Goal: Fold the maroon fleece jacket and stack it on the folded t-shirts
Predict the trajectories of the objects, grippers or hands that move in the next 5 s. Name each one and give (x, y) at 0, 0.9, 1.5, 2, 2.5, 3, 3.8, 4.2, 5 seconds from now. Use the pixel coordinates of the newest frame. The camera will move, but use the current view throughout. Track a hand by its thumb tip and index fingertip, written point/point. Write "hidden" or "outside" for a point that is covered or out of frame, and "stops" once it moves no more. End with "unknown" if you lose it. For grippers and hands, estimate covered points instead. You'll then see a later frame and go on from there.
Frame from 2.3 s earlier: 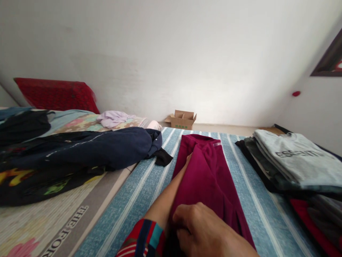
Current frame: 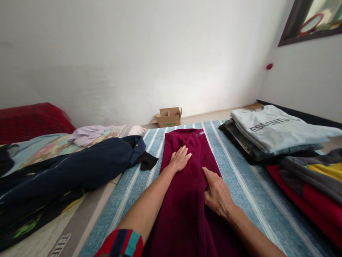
maroon fleece jacket: (190, 178) (190, 180) (193, 179) (194, 181) (196, 193) (190, 196) (195, 202) stops
right hand: (204, 186)/(200, 170) (207, 181)/(204, 180) (207, 179)/(206, 182) (210, 182)/(205, 181) (215, 183)/(205, 178) (191, 198)/(191, 178) outside/(198, 238) outside/(198, 256) outside

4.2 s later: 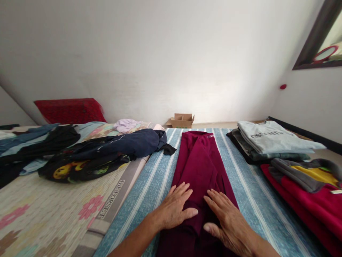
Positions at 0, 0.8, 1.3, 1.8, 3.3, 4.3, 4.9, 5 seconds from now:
right hand: (206, 230)/(203, 198) outside/(196, 245) outside/(205, 255) outside outside/(205, 248) outside/(210, 247) (233, 254)/(214, 241) (234, 249)/(213, 239)

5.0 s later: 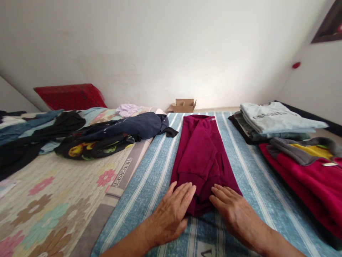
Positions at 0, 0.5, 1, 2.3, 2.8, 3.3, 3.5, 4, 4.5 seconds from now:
maroon fleece jacket: (202, 155) (200, 154) (196, 138) (198, 132) (196, 129) (197, 129) (197, 120) (205, 146) (205, 147)
left hand: (180, 218)/(198, 190) (168, 211)/(189, 187) unknown
right hand: (225, 206)/(208, 200) (218, 203)/(208, 199) (215, 171)/(214, 177) (202, 112)/(203, 111) (208, 115)/(211, 119) (209, 114)/(209, 116) (211, 106)/(212, 105) (227, 149)/(226, 149) (231, 148)/(231, 151)

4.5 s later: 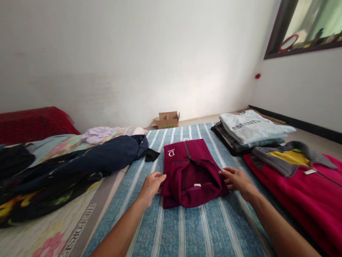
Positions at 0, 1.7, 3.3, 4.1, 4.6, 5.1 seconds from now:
maroon fleece jacket: (191, 170) (204, 210) (208, 212) (202, 210) (201, 209) (201, 202)
left hand: (168, 174)/(166, 175) (187, 165)/(185, 170) (200, 240)/(201, 216) (200, 236)/(197, 205) (201, 233)/(192, 203) (196, 164)/(196, 159)
right hand: (219, 169)/(220, 171) (263, 213)/(249, 208) (213, 161)/(214, 162) (205, 181)/(209, 181) (218, 163)/(223, 163) (222, 165)/(220, 160)

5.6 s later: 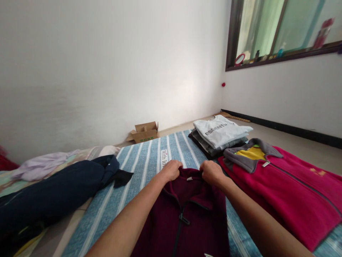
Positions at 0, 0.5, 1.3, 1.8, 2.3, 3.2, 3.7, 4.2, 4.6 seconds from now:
maroon fleece jacket: (182, 223) (183, 222) (183, 220) (182, 219) (184, 219) (182, 226) (181, 227) (183, 232) (188, 240)
left hand: (176, 173)/(182, 173) (176, 170)/(181, 170) (184, 171)/(184, 172) (186, 172)/(187, 173) (193, 170)/(195, 173) (197, 172)/(197, 173) (196, 172)/(196, 175) (194, 174)/(196, 177) (190, 179)/(192, 177)
right hand: (206, 173)/(201, 172) (207, 173)/(202, 174) (203, 173)/(203, 176) (204, 176)/(204, 176) (205, 171)/(211, 177) (208, 169)/(212, 174) (203, 171)/(210, 173) (204, 178)/(205, 173) (205, 179)/(208, 182)

